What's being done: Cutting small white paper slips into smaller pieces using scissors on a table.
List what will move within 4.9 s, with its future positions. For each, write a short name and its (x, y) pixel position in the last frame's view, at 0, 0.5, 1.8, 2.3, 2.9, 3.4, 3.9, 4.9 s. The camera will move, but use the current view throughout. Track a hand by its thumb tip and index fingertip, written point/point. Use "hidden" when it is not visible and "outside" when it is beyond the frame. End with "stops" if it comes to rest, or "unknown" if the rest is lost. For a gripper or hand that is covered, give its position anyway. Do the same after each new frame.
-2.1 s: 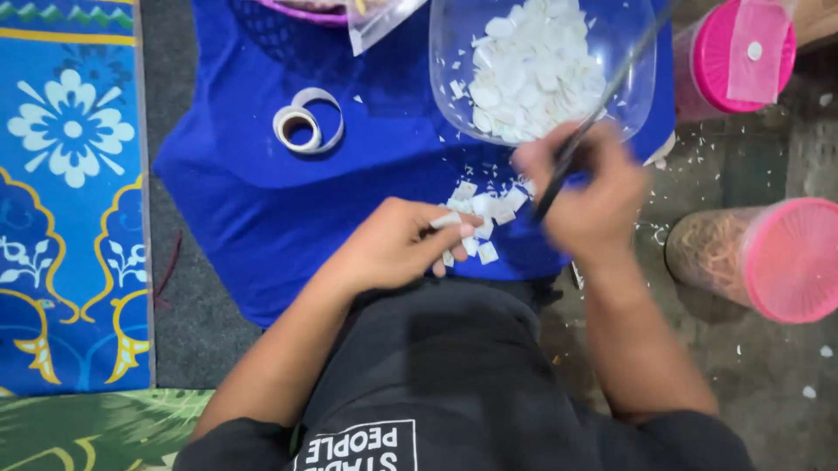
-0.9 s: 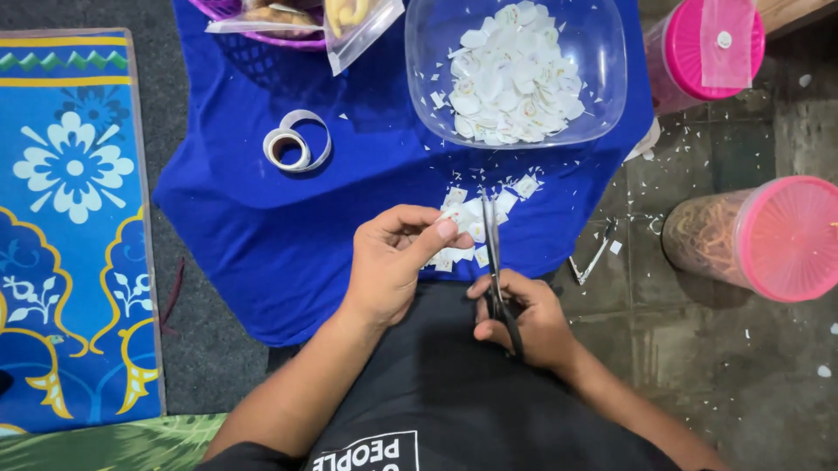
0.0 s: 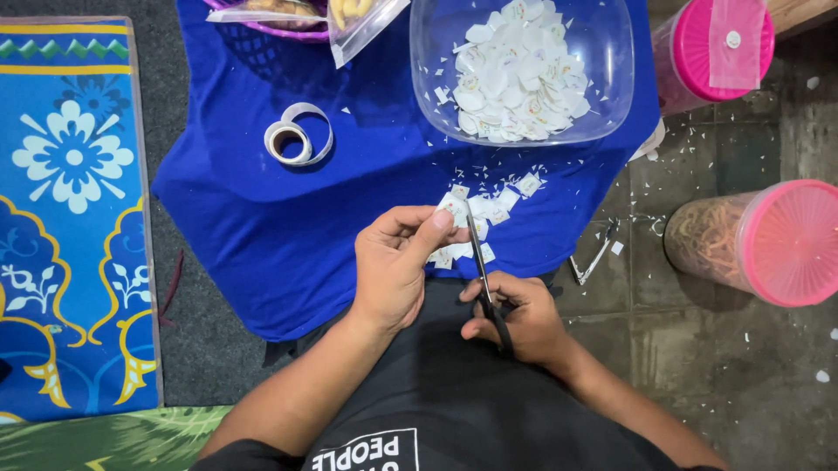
black-handled scissors: (482, 272) (484, 275) (493, 282) (492, 287) (494, 291) (491, 297) (507, 260) (522, 235)
small white paper slip: (453, 212) (455, 215) (455, 231) (454, 246) (453, 253) (452, 262) hidden hidden
left hand: (445, 213)/(444, 208) (450, 217)/(446, 211) (468, 236)/(457, 229) (457, 246)/(453, 237) (456, 253)/(456, 245) (448, 264)/(452, 256) (505, 102)/(481, 108) (473, 327)/(488, 317)
right hand: (460, 333)/(466, 301) (463, 338)/(468, 303) (483, 356)/(480, 313) (486, 356)/(484, 316) (495, 368)/(485, 323) (494, 370)/(486, 324) (488, 293)/(491, 280) (496, 243)/(504, 238)

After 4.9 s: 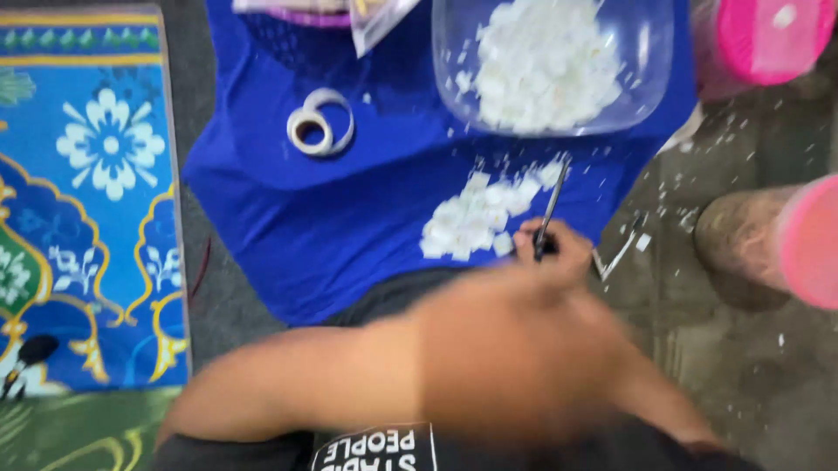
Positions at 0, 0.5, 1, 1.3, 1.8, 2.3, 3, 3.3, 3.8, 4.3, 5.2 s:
black-handled scissors: (546, 225) (548, 220) (562, 190) (574, 190) (561, 184) (578, 190) (512, 235) (499, 251) (509, 263) (508, 260) (513, 249)
small white paper slip: hidden hidden (497, 236) (497, 236) (485, 236) (495, 230) (472, 196) (471, 196) (469, 208) stops
left hand: (493, 317)/(508, 308) (434, 237)/(431, 235) (482, 230)/(490, 235) (478, 236)/(488, 237) (475, 237)/(480, 214) (470, 240)/(478, 208) (478, 200)/(471, 188) (477, 198)/(468, 187) (482, 207)/(471, 198) (482, 205)/(472, 192) (473, 203)/(470, 178)
right hand: (518, 233)/(526, 228) (521, 228)/(529, 223) (505, 238)/(518, 212) (511, 235)/(524, 208) (498, 238)/(514, 208) (511, 230)/(528, 200) (480, 299)/(484, 256) (477, 314)/(476, 275) (494, 331)/(485, 286) (494, 331)/(487, 285) (497, 316)/(493, 273)

